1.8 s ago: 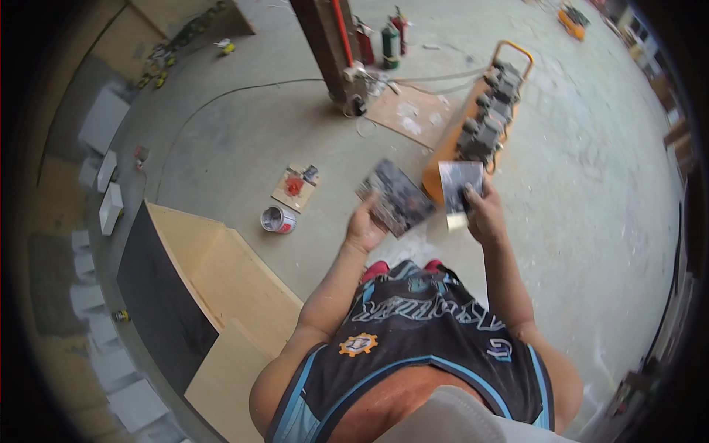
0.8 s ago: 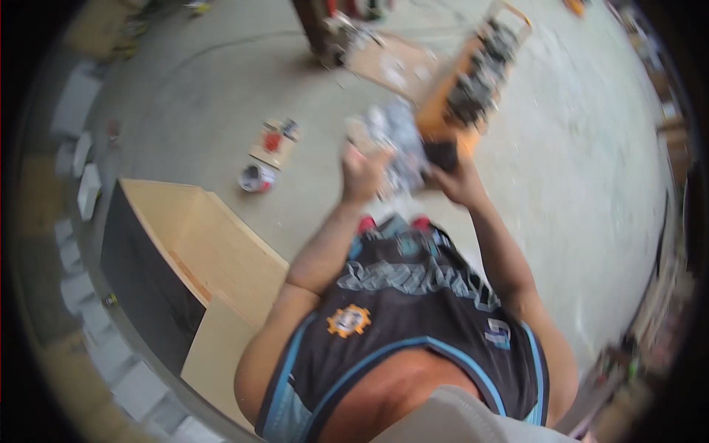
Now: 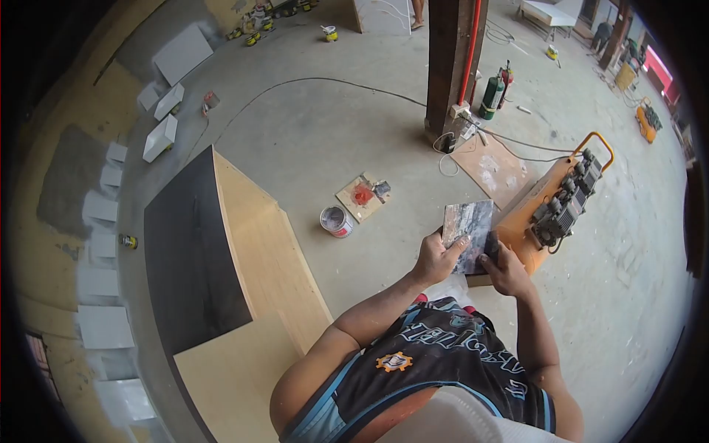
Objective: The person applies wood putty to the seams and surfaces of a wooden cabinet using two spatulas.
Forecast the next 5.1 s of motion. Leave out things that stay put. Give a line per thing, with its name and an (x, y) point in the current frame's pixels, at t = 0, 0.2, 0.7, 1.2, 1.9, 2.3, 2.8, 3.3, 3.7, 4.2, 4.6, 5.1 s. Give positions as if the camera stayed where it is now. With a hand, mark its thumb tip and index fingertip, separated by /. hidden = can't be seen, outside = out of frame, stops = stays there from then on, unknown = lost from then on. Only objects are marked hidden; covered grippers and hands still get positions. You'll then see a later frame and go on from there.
wide putty-crusted metal spatula: (468, 230) (448, 227) (442, 244) (450, 241) (566, 254) (543, 247) (520, 237) (528, 247) (526, 259) (551, 279) (524, 249) (510, 237)
dark metal spatula with cream handle: (487, 257) (478, 247) (445, 289) (519, 277) (586, 259) (549, 262) (523, 267) (533, 270) (562, 251) (562, 259) (552, 252) (523, 272)
left hand: (465, 240)/(466, 233) (448, 240)/(450, 233) (437, 247)/(442, 239) (442, 244)/(451, 235) (569, 261)/(563, 246) (542, 258)/(540, 243) (520, 247)/(513, 231) (529, 260)/(520, 244) (522, 255)/(520, 250) (554, 281)/(553, 274) (530, 261)/(520, 237) (509, 241)/(499, 224)
right hand: (485, 256)/(483, 241) (473, 253)/(471, 237) (452, 283)/(449, 272) (471, 240)/(473, 216) (579, 270)/(578, 259) (542, 272)/(538, 263) (528, 273)/(527, 258) (540, 262)/(536, 263) (576, 249)/(568, 239) (572, 250)/(563, 242) (553, 257)/(557, 247) (531, 262)/(529, 253)

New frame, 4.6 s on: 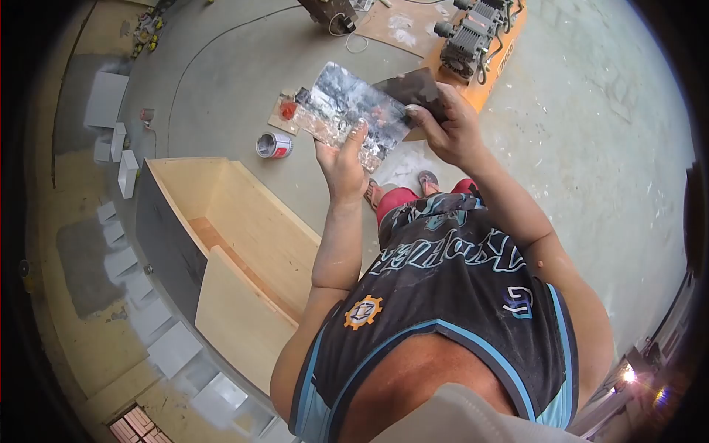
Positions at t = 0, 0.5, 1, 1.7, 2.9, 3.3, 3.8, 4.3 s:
wide putty-crusted metal spatula: (350, 114) (333, 105) (372, 137) (370, 150) (223, 153) (248, 166) (268, 179) (254, 177)
dark metal spatula with cream handle: (411, 97) (403, 139) (406, 137) (396, 162) (245, 118) (252, 130) (260, 143) (265, 142)
left hand: (365, 127)/(339, 101) (324, 114)/(310, 98) (382, 146)/(376, 125) (379, 170)/(374, 156) (222, 156)/(225, 156) (245, 168)/(249, 165) (266, 183)/(268, 185) (253, 183)/(252, 181)
right hand: (418, 104)/(420, 86) (407, 121)/(405, 109) (406, 107)/(404, 83) (551, 207)/(557, 204) (248, 112)/(252, 113) (248, 124)/(251, 123) (255, 138)/(253, 136) (265, 140)/(265, 139)

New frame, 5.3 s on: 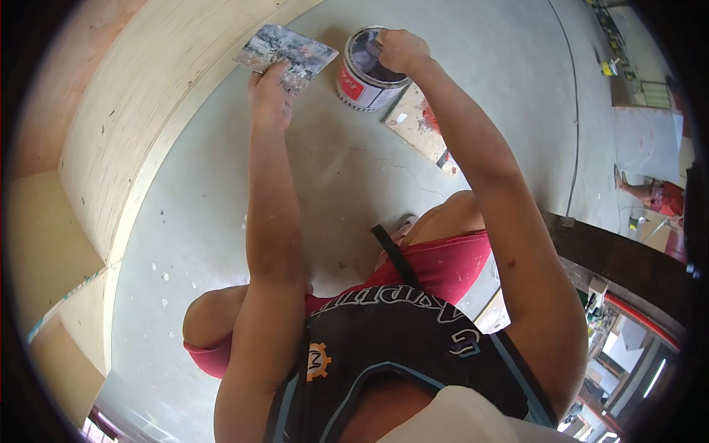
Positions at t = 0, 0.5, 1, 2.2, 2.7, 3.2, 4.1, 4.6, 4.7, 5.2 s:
wide putty-crusted metal spatula: (286, 56) (259, 90) (295, 79) (400, 20) (431, 10) (471, 66) (440, 52) (444, 57) (423, 22) (442, 32)
dark metal spatula with cream handle: (374, 47) (368, 56) (407, 35) (471, 58) (512, 77) (613, 94) (587, 89) (563, 87) (567, 76) (523, 119)
left hand: (284, 61)/(279, 53) (258, 93)/(255, 85) (299, 92)/(291, 74) (378, 71)/(393, 12) (436, 68)/(445, 20) (442, 95)/(476, 54) (403, 64)/(438, 35) (416, 73)/(440, 45) (394, 47)/(414, 8) (414, 57)/(420, 9)
right hand: (387, 54)/(380, 46) (378, 62)/(369, 60) (436, 42)/(433, 28) (491, 87)/(476, 57) (533, 109)/(539, 95) (609, 131)/(622, 114) (617, 137)/(599, 116) (591, 131)/(561, 106) (590, 121)/(567, 96) (524, 133)/(520, 106)

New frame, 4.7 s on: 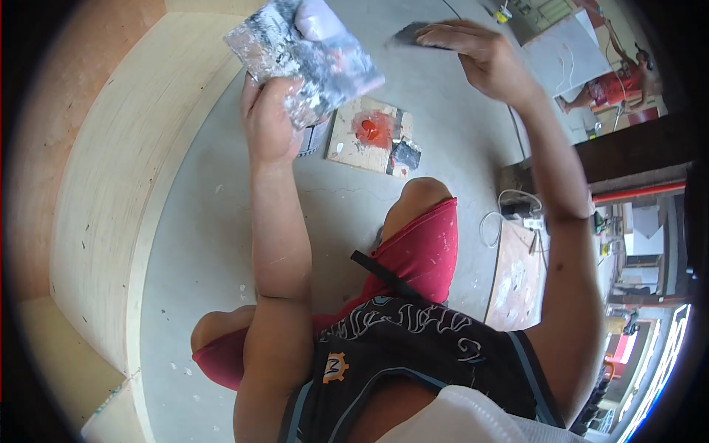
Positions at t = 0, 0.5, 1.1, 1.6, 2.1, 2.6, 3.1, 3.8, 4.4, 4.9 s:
wide putty-crusted metal spatula: (305, 58) (319, 58) (324, 65) (311, 67) (345, 69) (336, 82) (306, 91) (272, 117) (284, 112) (367, 99)
dark metal spatula with cream handle: (421, 37) (412, 88) (380, 66) (421, 64) (405, 110) (439, 106) (392, 132) (367, 132) (376, 134) (425, 98)
left hand: (293, 83)/(296, 51) (307, 83)/(301, 50) (323, 86)/(318, 57) (308, 84)/(298, 61) (333, 91)/(327, 63) (326, 94)/(325, 77) (297, 97)/(296, 80) (259, 126)/(258, 113) (280, 126)/(274, 111) (368, 119)/(363, 91)
right hand: (458, 56)/(427, 49) (421, 98)/(404, 80) (406, 87)/(374, 74) (429, 87)/(432, 66) (409, 113)/(395, 97) (447, 116)/(450, 99) (402, 138)/(392, 131) (371, 136)/(368, 130) (384, 135)/(378, 128) (442, 121)/(426, 111)

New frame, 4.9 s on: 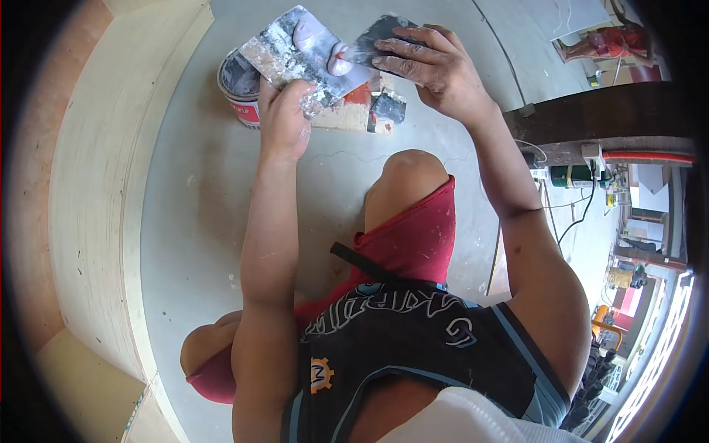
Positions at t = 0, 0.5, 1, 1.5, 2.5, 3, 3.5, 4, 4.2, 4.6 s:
wide putty-crusted metal spatula: (306, 59) (308, 41) (286, 54) (227, 99) (242, 95) (262, 92) (329, 53) (289, 34) (276, 41) (212, 48)
dark metal spatula with cream handle: (384, 43) (402, 62) (391, 78) (361, 82) (366, 81) (367, 88) (385, 51) (378, 19) (337, 35) (353, 51)
left hand: (310, 83)/(301, 50) (306, 71)/(299, 37) (260, 77)/(268, 43) (208, 127)/(208, 97) (227, 116)/(232, 91) (256, 107)/(253, 88) (321, 76)/(322, 50) (285, 58)/(286, 23) (280, 65)/(279, 31) (209, 67)/(199, 42)
right hand: (412, 70)/(387, 60) (402, 80)/(390, 57) (399, 85)/(382, 76) (372, 86)/(359, 80) (373, 83)/(361, 76) (374, 92)/(366, 86) (410, 76)/(396, 60) (430, 44)/(393, 29) (382, 61)/(340, 42) (384, 69)/(363, 57)

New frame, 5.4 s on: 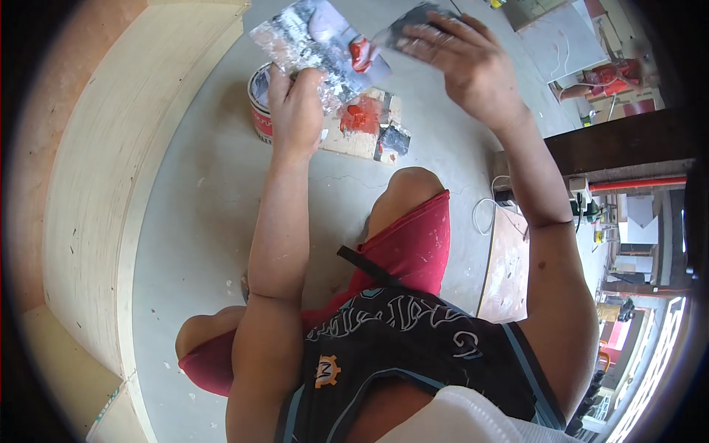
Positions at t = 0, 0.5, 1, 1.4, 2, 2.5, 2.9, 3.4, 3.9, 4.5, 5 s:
wide putty-crusted metal spatula: (320, 50) (321, 51) (323, 45) (320, 44) (319, 58) (303, 46) (312, 47) (333, 49) (319, 45) (307, 38) (297, 47)
dark metal spatula with cream handle: (415, 31) (401, 33) (402, 55) (411, 62) (366, 56) (422, 37) (422, 35) (407, 26) (397, 41) (385, 22) (394, 41)
left hand: (316, 71)/(312, 46) (312, 70)/(310, 48) (311, 64)/(314, 46) (295, 64)/(302, 39) (314, 75)/(309, 46) (289, 59)/(294, 35) (304, 58)/(311, 38) (326, 63)/(338, 54) (323, 62)/(328, 50) (305, 61)/(306, 46) (295, 63)/(297, 51)
right hand: (446, 51)/(412, 41) (433, 67)/(403, 53) (411, 79)/(399, 53) (444, 79)/(415, 62) (406, 71)/(369, 56) (434, 61)/(438, 38) (455, 60)/(424, 42) (455, 48)/(412, 34) (446, 58)/(401, 47) (433, 42)/(389, 28) (428, 61)/(390, 55)

